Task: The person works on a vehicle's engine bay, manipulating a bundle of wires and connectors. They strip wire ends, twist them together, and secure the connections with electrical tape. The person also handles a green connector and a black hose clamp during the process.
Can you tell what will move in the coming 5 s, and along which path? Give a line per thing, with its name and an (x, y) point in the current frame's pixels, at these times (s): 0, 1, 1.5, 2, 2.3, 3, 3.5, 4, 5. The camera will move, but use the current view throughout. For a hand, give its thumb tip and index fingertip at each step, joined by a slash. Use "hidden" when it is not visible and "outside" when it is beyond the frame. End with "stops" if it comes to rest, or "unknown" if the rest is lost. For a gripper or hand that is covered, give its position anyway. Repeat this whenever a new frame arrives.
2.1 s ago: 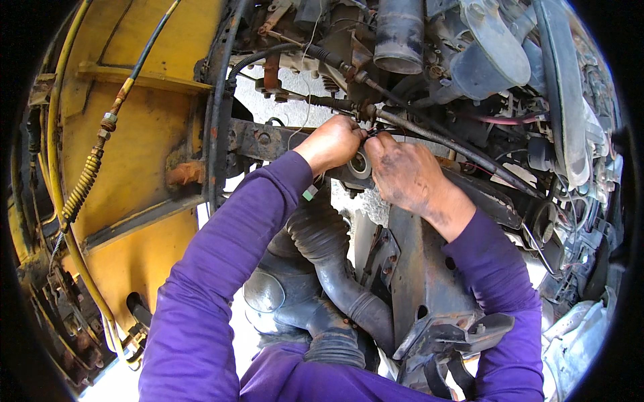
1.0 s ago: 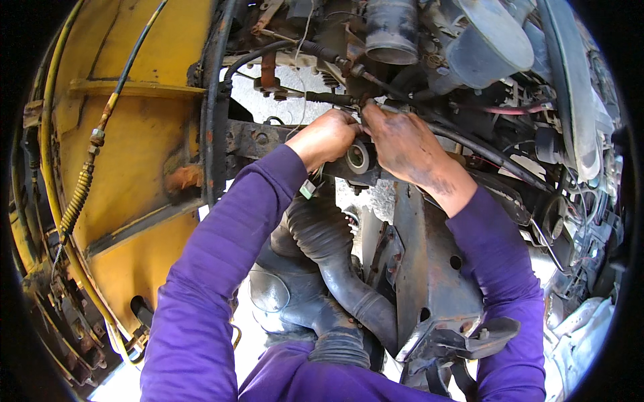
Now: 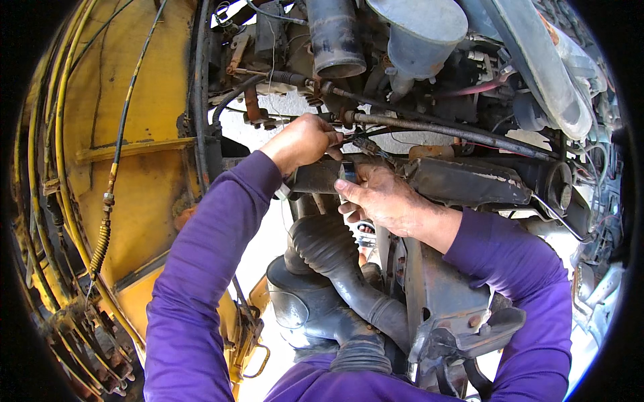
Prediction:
roll of black electrical tape: (347, 176) (357, 164) (360, 162) (358, 160) (371, 156) (359, 129) (367, 129) (366, 121) (364, 129)
wire bundle with green connector: (285, 188) (285, 172) (298, 189) (286, 177) (277, 183) (356, 148) (375, 153) (374, 147) (362, 153)
left hand: (342, 137)/(336, 143) (338, 126)/(346, 128) (360, 132)/(360, 142) (356, 135)/(349, 143) (335, 137)/(337, 138) (358, 146)/(351, 142) (360, 149)/(366, 139) (365, 141)/(362, 129) (356, 153)/(348, 148)
right hand: (336, 178)/(334, 185) (353, 159)/(352, 176) (359, 162)/(354, 172) (361, 160)/(355, 171) (373, 144)/(365, 157) (357, 108)/(363, 124) (360, 116)/(366, 129) (371, 123)/(372, 129) (362, 110)/(368, 110)

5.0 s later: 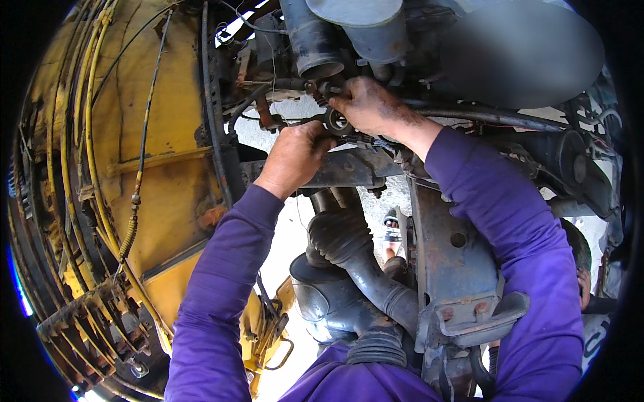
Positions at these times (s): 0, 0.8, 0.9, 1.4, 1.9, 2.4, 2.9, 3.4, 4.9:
roll of black electrical tape: (338, 120) (331, 118) (328, 118) (331, 116) (334, 134) (337, 154) (341, 132) (323, 116) (321, 124)
wire bundle with green connector: (337, 142) (340, 142) (343, 140) (345, 141) (343, 138) (285, 186) (291, 188) (335, 139) (321, 146)
left hand: (330, 142)/(324, 139) (326, 144)/(325, 137) (326, 147)/(329, 139) (333, 146)/(333, 130) (333, 143)/(332, 129) (328, 135)/(320, 129) (323, 138)/(320, 132) (318, 142)/(320, 136) (310, 152)/(308, 138)
right hand: (331, 103)/(341, 102) (335, 114)/(342, 112) (333, 116)/(338, 114) (338, 123)/(329, 122) (342, 115)/(333, 118) (336, 159)/(356, 138) (334, 130)/(347, 124) (325, 107)/(329, 106) (311, 114)/(317, 105)

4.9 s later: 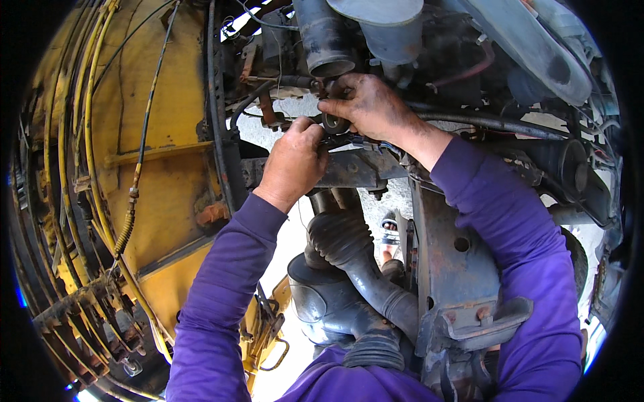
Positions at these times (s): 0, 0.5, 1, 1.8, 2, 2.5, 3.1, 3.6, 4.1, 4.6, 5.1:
roll of black electrical tape: (335, 121) (331, 120) (336, 152) (332, 127) (332, 160) (350, 120) (329, 154) (346, 145) (312, 140) (331, 158) (313, 138)
wire bundle with green connector: (332, 144) (330, 140) (330, 137) (340, 142) (328, 139) (334, 140) (331, 136) (314, 142) (319, 153) (319, 144) (319, 156)
left hand: (321, 149)/(319, 134) (323, 135)/(327, 122) (322, 137)/(319, 136) (328, 144)/(322, 134) (325, 142)/(320, 134) (324, 144)/(324, 136) (320, 138)/(317, 129) (318, 145)/(309, 148) (314, 154)/(307, 151) (315, 146)/(309, 148) (309, 167)/(308, 156)
right hand: (325, 110)/(331, 101) (339, 127)/(338, 126) (336, 165)/(365, 146) (348, 129)/(350, 128) (334, 145)/(361, 139) (341, 113)/(345, 109) (345, 121)/(346, 121) (334, 153)/(344, 147) (322, 135)/(333, 141) (332, 171)/(353, 160) (318, 142)/(332, 154)

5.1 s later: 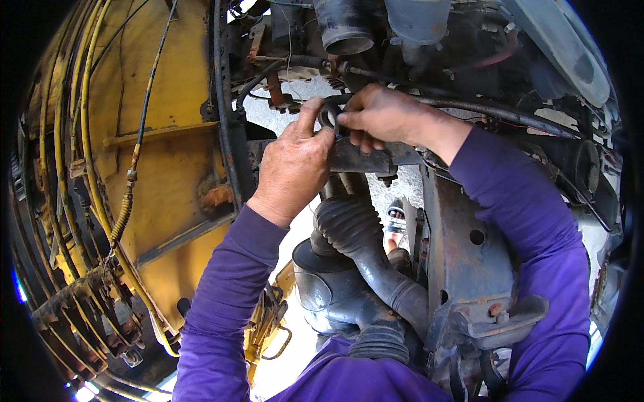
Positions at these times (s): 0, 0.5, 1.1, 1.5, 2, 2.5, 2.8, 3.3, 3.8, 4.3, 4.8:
roll of black electrical tape: (330, 118) (347, 141) (329, 128) (333, 159) (321, 169) (311, 151) (329, 175) (296, 213) (280, 220) (291, 247) (263, 240)
wire bundle with green connector: (337, 138) (326, 136) (335, 142) (321, 140) (311, 168) (316, 161) (307, 171) (298, 202) (286, 278) (259, 279) (276, 259)
left hand: (325, 149)/(325, 137) (322, 142)/(315, 146) (332, 148)/(326, 131) (323, 146)/(320, 151) (306, 179)/(306, 174) (316, 173)/(310, 167) (308, 177)/(307, 179) (292, 225)/(300, 231) (258, 215)/(289, 224) (256, 242)/(266, 253) (268, 262)/(283, 258)
right hand: (336, 122)/(350, 137) (346, 160)/(352, 158) (342, 129)/(351, 133) (330, 160)/(346, 170) (311, 185)/(334, 182) (321, 150)/(340, 152) (327, 183)/(344, 176) (280, 211)/(301, 219) (281, 220)/(301, 232) (280, 242)/(285, 238) (255, 251)/(269, 238)

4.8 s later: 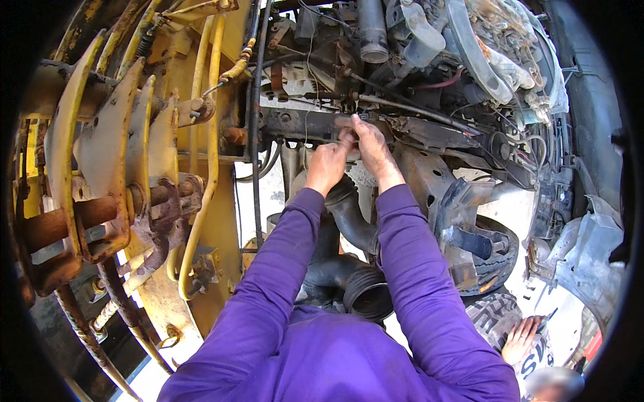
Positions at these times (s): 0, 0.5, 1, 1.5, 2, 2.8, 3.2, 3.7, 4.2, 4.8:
roll of black electrical tape: (344, 125) (346, 154) (335, 129) (346, 151) (351, 146) (342, 155) (348, 165) (355, 159) (355, 162) (348, 164)
wire bundle with green connector: (350, 141) (330, 177) (335, 180) (326, 175) (345, 185) (354, 161) (337, 181) (359, 157) (353, 160) (350, 163)
left hand: (344, 143)/(342, 152) (339, 151)/(343, 155) (342, 142)/(339, 148) (332, 143)/(340, 149) (346, 154)/(344, 160) (353, 159)/(348, 163) (347, 147)/(354, 159) (357, 158)/(352, 165) (357, 163)/(353, 165) (352, 163)/(349, 166)
right hand: (353, 121)/(344, 128) (349, 146)/(349, 150) (349, 135)/(350, 140) (345, 155)/(344, 152) (352, 132)/(340, 138) (357, 132)/(353, 148) (354, 154)/(348, 158) (363, 140)/(357, 148) (359, 146)/(361, 152) (358, 147)/(360, 150)

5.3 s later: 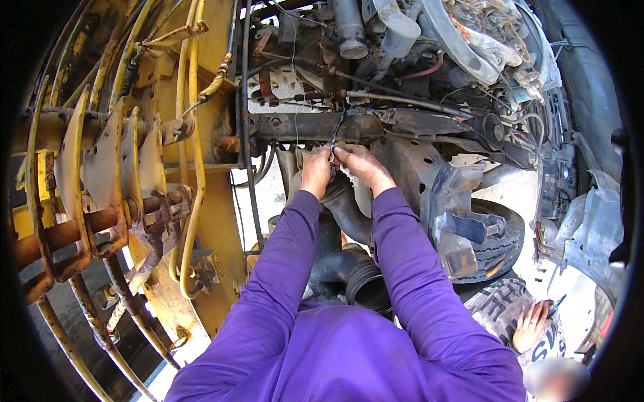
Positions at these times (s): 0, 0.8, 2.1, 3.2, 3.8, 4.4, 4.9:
wire bundle with green connector: (331, 171) (335, 169) (347, 172) (396, 98) (394, 90) (388, 78) (388, 79)
left hand: (326, 149)/(334, 159) (333, 148)/(339, 158) (349, 154)/(351, 153) (359, 82)/(359, 80) (353, 88)/(360, 81) (360, 97)/(364, 84) (362, 94)/(361, 82)
right hand: (335, 150)/(334, 153) (340, 151)/(335, 156) (400, 120)/(400, 120) (391, 89)/(394, 86) (378, 87)/(380, 86) (385, 77)/(388, 77) (390, 83)/(385, 76)

